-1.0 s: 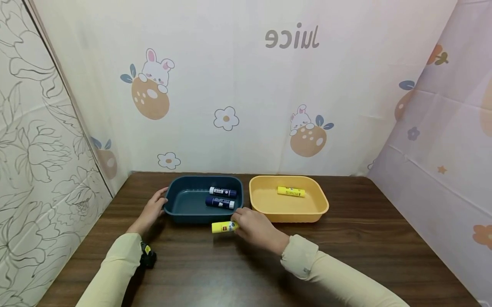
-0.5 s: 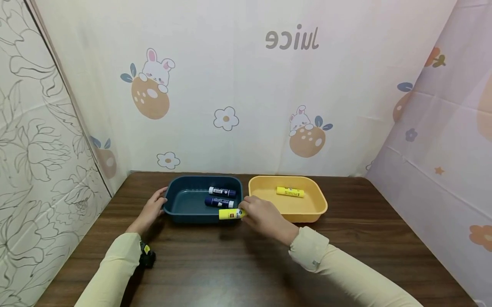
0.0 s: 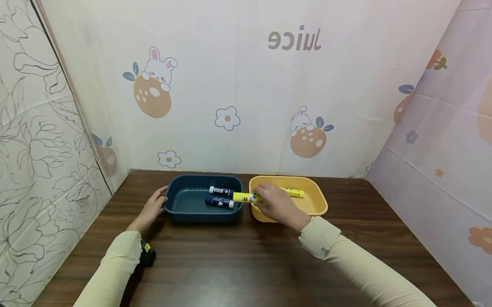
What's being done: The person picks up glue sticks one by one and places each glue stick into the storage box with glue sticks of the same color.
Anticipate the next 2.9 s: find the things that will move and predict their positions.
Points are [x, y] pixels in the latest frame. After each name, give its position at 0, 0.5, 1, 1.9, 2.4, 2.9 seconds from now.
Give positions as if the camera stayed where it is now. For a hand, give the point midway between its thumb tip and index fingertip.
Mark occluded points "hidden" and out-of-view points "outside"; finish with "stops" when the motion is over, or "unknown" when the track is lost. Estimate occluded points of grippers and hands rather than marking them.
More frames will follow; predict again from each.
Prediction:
yellow glue stick: [246, 198] [262, 190] [272, 187] [271, 196] stops
right hand: [261, 201] [276, 194] [285, 192] [285, 199] stops

